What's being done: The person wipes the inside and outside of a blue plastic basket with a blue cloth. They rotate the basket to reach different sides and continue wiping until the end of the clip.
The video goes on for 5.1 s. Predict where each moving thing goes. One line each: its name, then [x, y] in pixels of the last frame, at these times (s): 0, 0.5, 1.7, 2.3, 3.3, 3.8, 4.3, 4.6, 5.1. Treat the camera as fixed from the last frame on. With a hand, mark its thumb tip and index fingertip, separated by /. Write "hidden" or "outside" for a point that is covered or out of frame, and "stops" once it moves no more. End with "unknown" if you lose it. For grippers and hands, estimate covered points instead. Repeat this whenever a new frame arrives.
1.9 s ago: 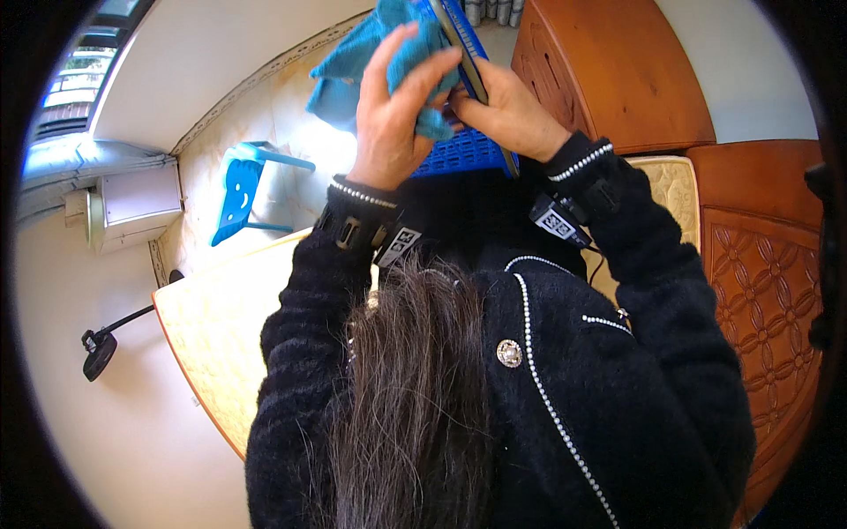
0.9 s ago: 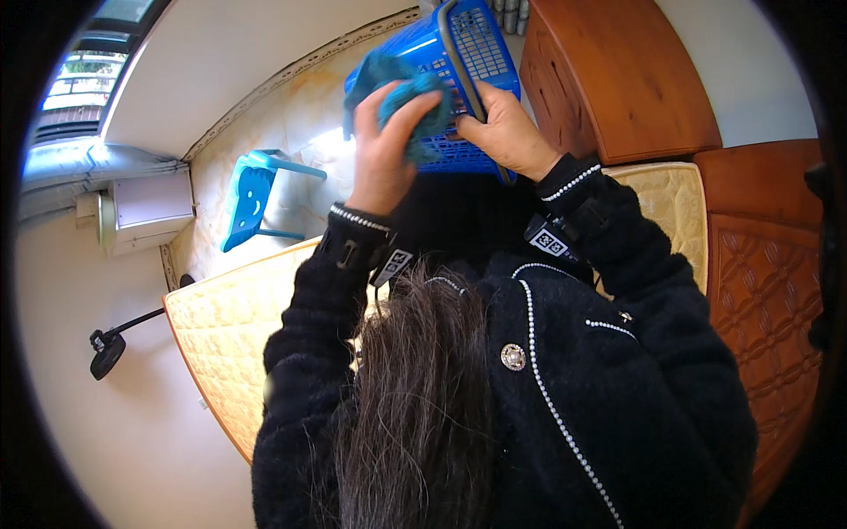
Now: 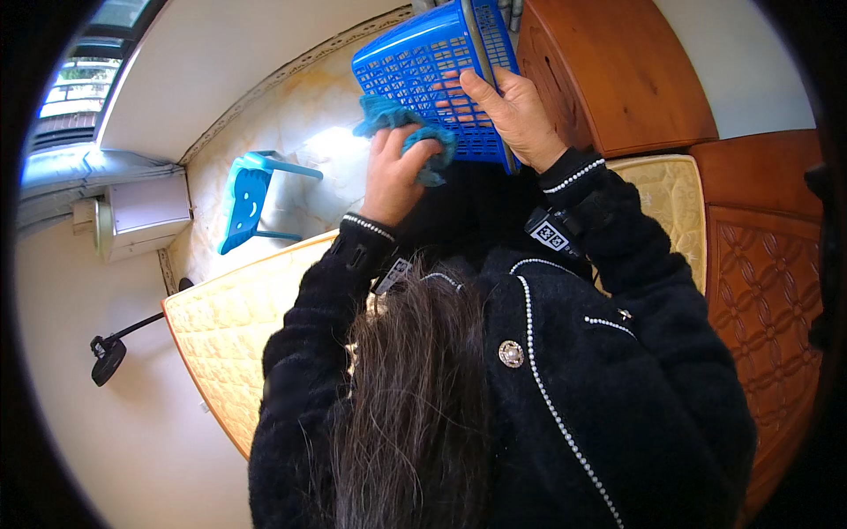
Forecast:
blue plastic basket: [439, 86] [442, 81] [461, 77] [461, 69] [480, 103] [486, 110] [477, 111] [477, 113] [483, 120]
blue cloth: [410, 132] [428, 110] [359, 82] [424, 99] [424, 109] [452, 130] [472, 129] [463, 131] [500, 120]
left hand: [422, 161]/[438, 143] [452, 138]/[469, 117] [352, 74]/[325, 39] [438, 129]/[445, 93] [403, 64]/[405, 50] [453, 93]/[434, 43] [480, 106]/[482, 71] [464, 104]/[469, 74] [499, 110]/[503, 79]
right hand: [466, 73]/[449, 81] [478, 62]/[456, 68] [541, 49]/[518, 46] [483, 87]/[471, 75] [537, 145]/[516, 142] [563, 169]/[542, 162] [505, 134]/[523, 57] [495, 128]/[506, 75] [506, 138]/[508, 100]

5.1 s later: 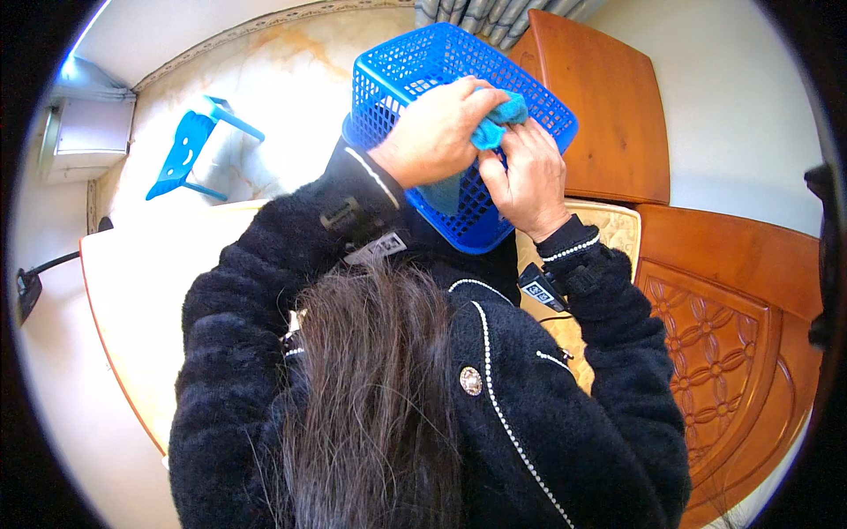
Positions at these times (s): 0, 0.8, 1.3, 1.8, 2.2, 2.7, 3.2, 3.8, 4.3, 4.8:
blue plastic basket: [461, 130] [462, 125] [477, 127] [486, 126] [495, 126] [493, 126] [492, 129] [487, 123] [485, 128] [482, 133]
blue cloth: [476, 135] [400, 49] [418, 52] [508, 111] [490, 75] [450, 45] [529, 102] [482, 108] [412, 61] [428, 60]
left hand: [479, 125]/[495, 96] [402, 50]/[425, 33] [404, 54]/[441, 45] [476, 97]/[537, 105] [465, 74]/[507, 71] [436, 45]/[470, 49] [494, 90]/[542, 108] [458, 104]/[523, 109] [405, 59]/[441, 54] [421, 57]/[460, 49]
right hand: [479, 154]/[491, 118] [466, 159]/[478, 126] [462, 171]/[462, 144] [458, 175]/[456, 148] [454, 175]/[451, 157] [453, 176]/[450, 157] [457, 172]/[454, 155] [457, 176]/[451, 157] [463, 171]/[458, 149] [466, 165]/[464, 142]

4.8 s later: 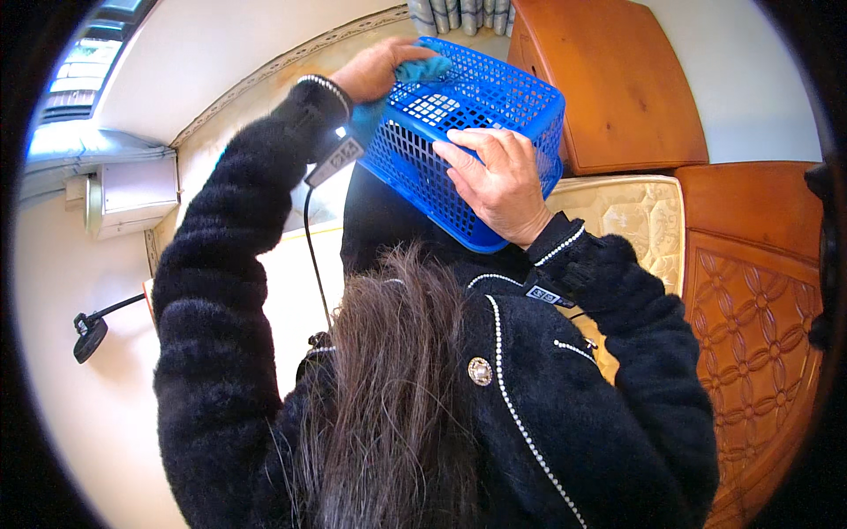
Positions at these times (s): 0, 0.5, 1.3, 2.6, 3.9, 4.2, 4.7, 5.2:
blue plastic basket: [459, 135] [449, 136] [438, 142] [450, 143] [451, 138] [454, 139] [453, 140] [444, 140]
blue cloth: [408, 74] [450, 122] [369, 74] [386, 94] [381, 110] [388, 116] [410, 107] [453, 163]
left hand: [400, 73]/[434, 55] [444, 138]/[458, 111] [380, 78]/[383, 60] [386, 109]/[385, 89] [383, 108]/[367, 73] [409, 145]/[396, 122] [404, 103]/[399, 78] [446, 199]/[473, 185]
right hand: [453, 170]/[442, 149] [460, 162]/[482, 92] [464, 165]/[467, 104] [496, 119]/[486, 106] [483, 128]/[478, 110] [485, 124]/[481, 106] [488, 127]/[483, 105] [500, 136]/[480, 104]

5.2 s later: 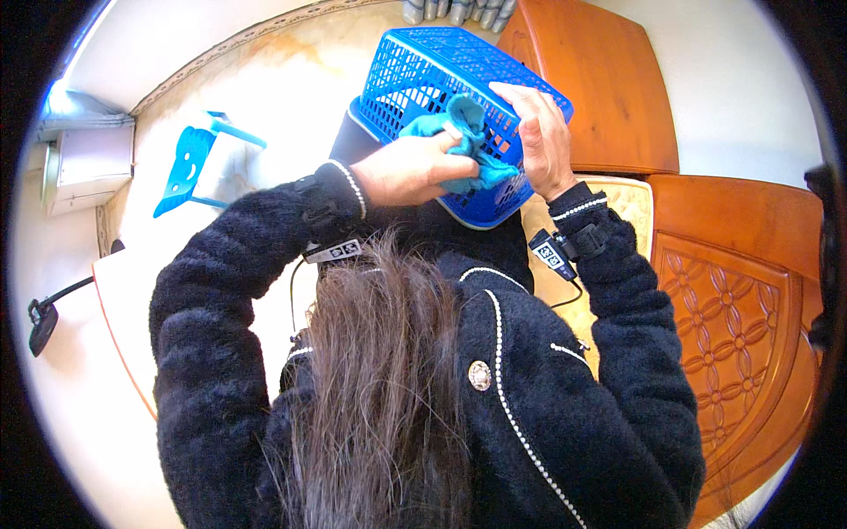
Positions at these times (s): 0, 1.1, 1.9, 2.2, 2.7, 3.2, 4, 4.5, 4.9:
blue plastic basket: [461, 116] [456, 116] [464, 112] [441, 105] [400, 105] [506, 108] [553, 146] [550, 143] [544, 141]
blue cloth: [458, 143] [475, 164] [399, 89] [361, 55] [293, 75] [375, 92] [466, 77] [466, 70] [453, 79]
left hand: [444, 178]/[477, 167] [447, 185]/[462, 179] [389, 95]/[385, 68] [357, 48]/[365, 27] [311, 79]/[319, 49] [362, 125]/[379, 103] [431, 97]/[489, 74] [432, 102]/[484, 75] [430, 101]/[478, 58]
right hand: [528, 119]/[496, 88] [548, 93]/[512, 71] [493, 122]/[495, 86] [488, 135]/[480, 96] [484, 155]/[458, 115] [391, 163]/[340, 133] [587, 399]/[510, 433] [547, 509]/outside [507, 514]/outside

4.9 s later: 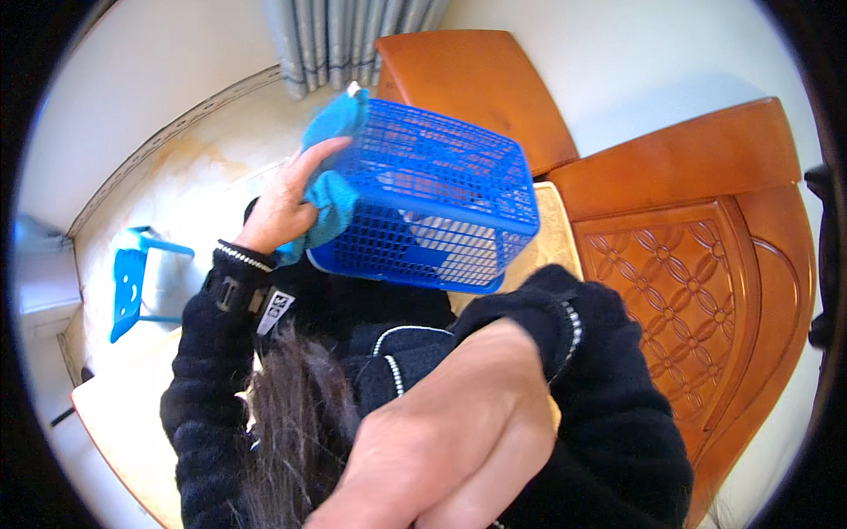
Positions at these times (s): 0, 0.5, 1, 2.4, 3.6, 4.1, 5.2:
blue plastic basket: [426, 196] [410, 199] [406, 201] [409, 204] [340, 221] [289, 203] [297, 200]
blue cloth: [328, 167] [319, 193] [338, 150] [333, 160] [257, 152] [215, 196] [252, 241]
left hand: [315, 193]/[345, 139] [308, 180]/[311, 158] [335, 169]/[339, 141] [333, 179]/[340, 167] [248, 167]/[263, 148] [210, 205]/[221, 183] [293, 307]/[287, 236]
right hand: outside [366, 220]/[380, 142] [372, 228]/[368, 154] [379, 241]/[362, 164] [380, 307]/[328, 295] [391, 242]/[346, 248] [348, 295]/[317, 228]

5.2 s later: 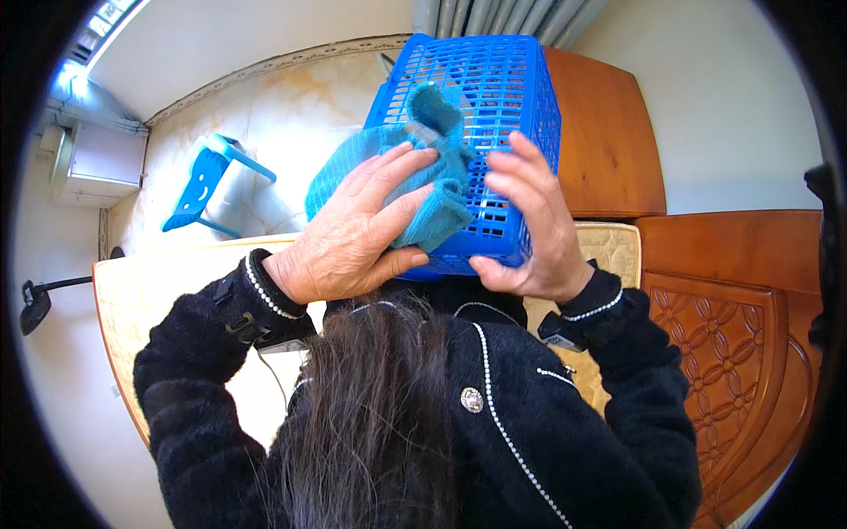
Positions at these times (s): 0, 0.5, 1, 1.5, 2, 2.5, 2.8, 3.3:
blue plastic basket: [466, 152] [455, 152] [451, 151] [430, 157] [433, 160] [437, 158] [438, 152] [462, 144]
blue cloth: [404, 172] [459, 92] [471, 131] [430, 91] [449, 51] [450, 91] [392, 57] [419, 135]
left hand: [414, 248]/[446, 179] [428, 104]/[471, 79] [429, 137]/[484, 128] [411, 101]/[460, 82] [432, 50]/[477, 43] [428, 106]/[475, 104] [376, 56]/[409, 39] [377, 159]/[433, 131]
right hand: [475, 254]/[488, 181] [483, 256]/[490, 196] [492, 257]/[502, 200] [469, 250]/[466, 197] [477, 253]/[470, 215] [486, 249]/[484, 204] [494, 243]/[492, 198] [502, 238]/[517, 185]

